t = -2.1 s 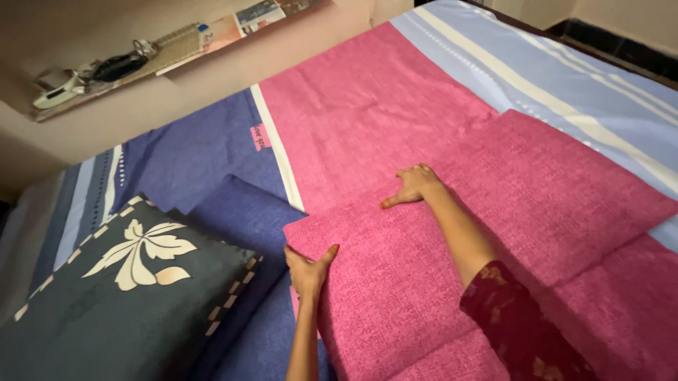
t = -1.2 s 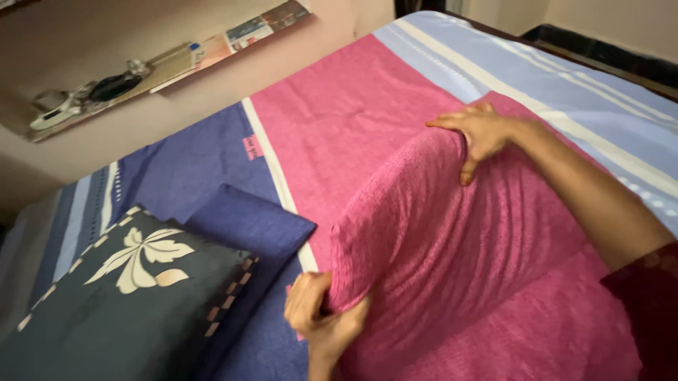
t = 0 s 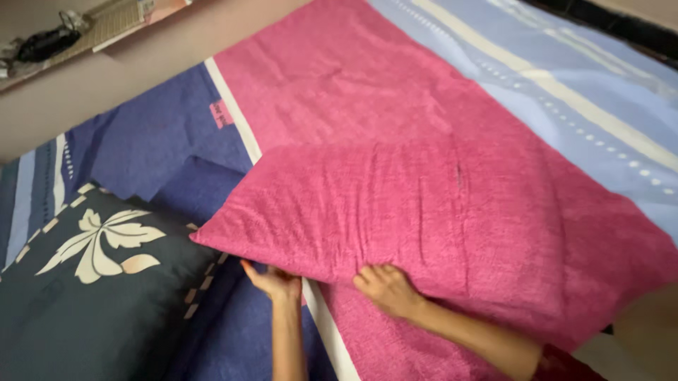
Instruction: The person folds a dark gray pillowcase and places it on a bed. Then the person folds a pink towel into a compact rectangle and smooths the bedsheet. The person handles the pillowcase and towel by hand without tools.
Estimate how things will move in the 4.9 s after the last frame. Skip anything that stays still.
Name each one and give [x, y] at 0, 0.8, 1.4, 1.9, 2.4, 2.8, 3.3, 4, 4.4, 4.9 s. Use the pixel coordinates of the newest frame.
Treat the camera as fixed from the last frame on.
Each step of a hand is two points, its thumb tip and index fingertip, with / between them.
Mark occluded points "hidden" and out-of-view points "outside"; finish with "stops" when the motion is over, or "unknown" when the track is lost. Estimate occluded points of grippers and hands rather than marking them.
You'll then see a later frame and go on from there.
pink pillow: [403, 217] [354, 204] [364, 188] [363, 180] stops
left hand: [243, 261]/[264, 235] [256, 209]/[261, 201] [350, 229]/[341, 210] [371, 198]/[368, 194] [403, 235]/[404, 220] [412, 226]/[399, 203] [392, 210]/[387, 202] [393, 209]/[389, 207] [394, 210]/[386, 196] [416, 181]/[417, 172]
right hand: [369, 285]/[366, 282] [419, 264]/[397, 241] [383, 220]/[382, 208] [433, 195]/[428, 185] [436, 174]/[423, 157] [439, 172]/[428, 166] [420, 181]/[412, 171] [417, 177]/[414, 174] [407, 173]/[407, 170] [440, 162]/[446, 160]

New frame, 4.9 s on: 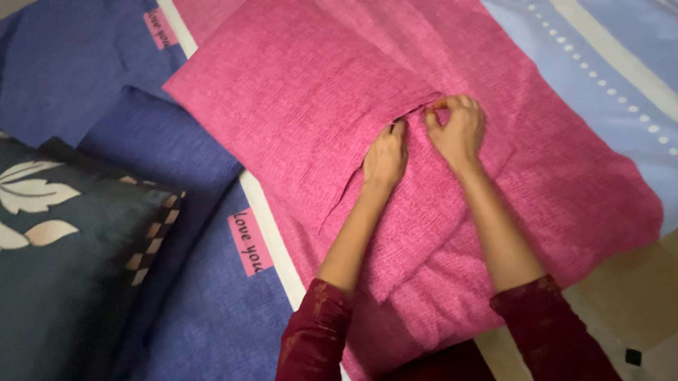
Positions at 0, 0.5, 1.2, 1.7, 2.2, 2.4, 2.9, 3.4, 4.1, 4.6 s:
left hand: [400, 133]/[401, 122] [407, 110]/[408, 97] [418, 99]/[424, 92] [355, 140]/[356, 125] [350, 162]/[350, 154] [357, 172]/[358, 159] [320, 198]/[315, 194] [320, 215]/[314, 205] [321, 218]/[313, 214] [333, 200]/[337, 183]
right hand: [430, 111]/[437, 109] [431, 115]/[432, 107] [417, 126]/[419, 114] [415, 119]/[413, 119] [403, 119]/[392, 115] [397, 114]/[388, 107] [349, 183]/[361, 159] [335, 202]/[334, 198] [363, 160]/[360, 158] [412, 111]/[402, 101]

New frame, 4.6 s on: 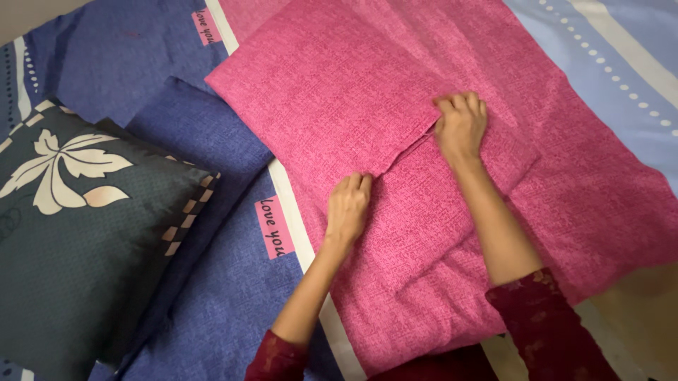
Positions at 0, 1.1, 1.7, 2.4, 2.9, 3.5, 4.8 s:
pink pillow: [371, 127] [370, 121] [373, 128] [364, 119] [372, 117] [372, 117] [387, 113]
left hand: [363, 190]/[368, 174] [402, 157]/[407, 146] [403, 182]/[412, 170] [342, 214]/[345, 200] [397, 190]/[397, 175] [432, 190]/[428, 173] [374, 226]/[376, 219]
right hand: [446, 111]/[437, 100] [413, 157]/[421, 144] [428, 120]/[441, 96] [371, 214]/[378, 219] [432, 146]/[441, 167] [548, 109]/[530, 130] [560, 112]/[565, 131]

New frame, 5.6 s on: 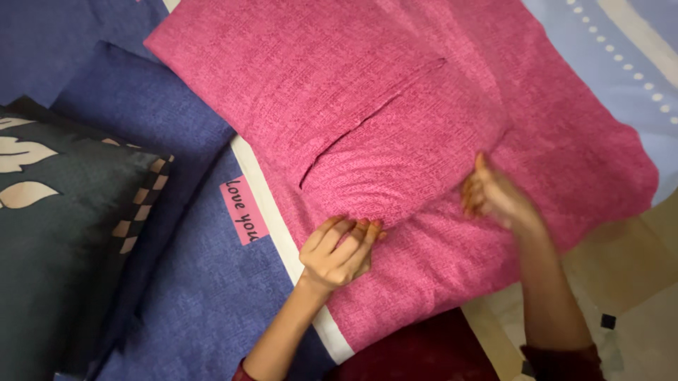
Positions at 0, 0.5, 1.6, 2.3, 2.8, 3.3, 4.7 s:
pink pillow: [334, 90] [349, 95] [439, 41] [420, 128] [438, 130] [436, 137] [421, 141]
left hand: [372, 224]/[376, 220] [371, 238]/[358, 203] [323, 6]/outside [407, 42]/[389, 19] [433, 30]/[416, 24] [437, 57]/[420, 44] [420, 52]/[421, 35]
right hand: [480, 155]/[458, 191] [400, 210]/[446, 184] outside outside outside outside [469, 62]/outside

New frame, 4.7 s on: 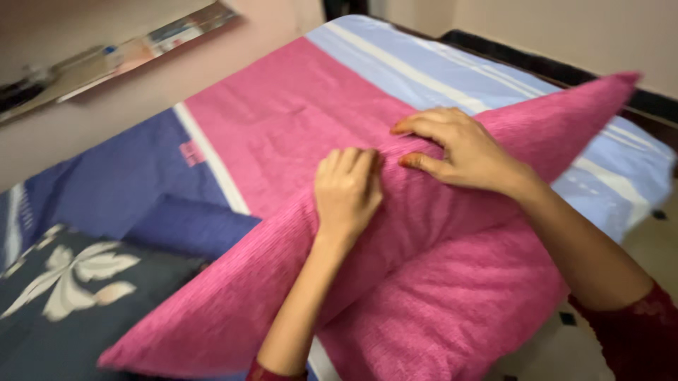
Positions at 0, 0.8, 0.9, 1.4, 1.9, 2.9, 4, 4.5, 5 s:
pink pillow: [392, 212] [394, 221] [390, 219] [388, 219] [378, 224] [389, 231] [390, 232] [396, 233] [388, 233]
left hand: [378, 162]/[375, 154] [227, 257]/[214, 253] [215, 245]/[219, 240] [155, 262]/[139, 247] [127, 265]/[132, 263] [246, 235]/[232, 227] [292, 214]/[281, 209] [293, 197]/[289, 202] [285, 197]/[280, 201]
right hand: [404, 163]/[396, 133] [404, 157]/[407, 154] [402, 160]/[400, 157] [392, 177]/[395, 159] [381, 185]/[390, 175] [376, 182]/[381, 171] [362, 191]/[371, 190] [381, 181]/[376, 186] [392, 181]/[404, 167]

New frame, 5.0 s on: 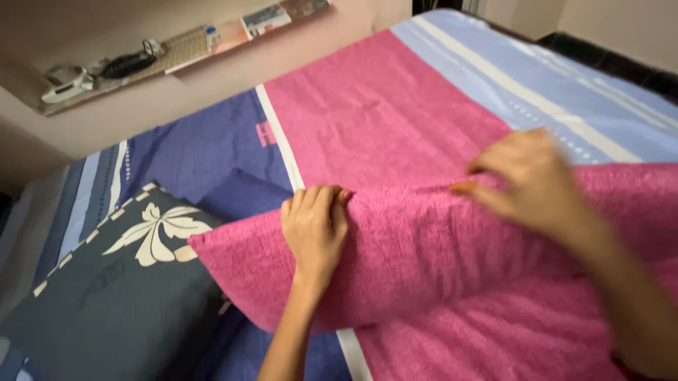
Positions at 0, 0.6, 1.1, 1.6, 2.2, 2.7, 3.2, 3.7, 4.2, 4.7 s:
pink pillow: [445, 243] [450, 229] [444, 226] [442, 232] [437, 230] [419, 232] [422, 239] [429, 233] [467, 235] [459, 240]
left hand: [345, 191]/[340, 195] [414, 180]/[404, 177] [396, 178]/[395, 172] [377, 187]/[371, 185] [369, 189]/[356, 181] [218, 228]/[213, 222] [218, 211]/[220, 214] [209, 213]/[208, 215] [416, 212]/[392, 183] [471, 186]/[456, 187]
right hand: [457, 191]/[472, 178] [518, 153]/[531, 156] [429, 209]/[440, 176] [437, 177]/[434, 180] [433, 170]/[427, 175] [354, 192]/[361, 182] [371, 197]/[377, 198] [414, 191]/[425, 171] [509, 205]/[524, 189] outside

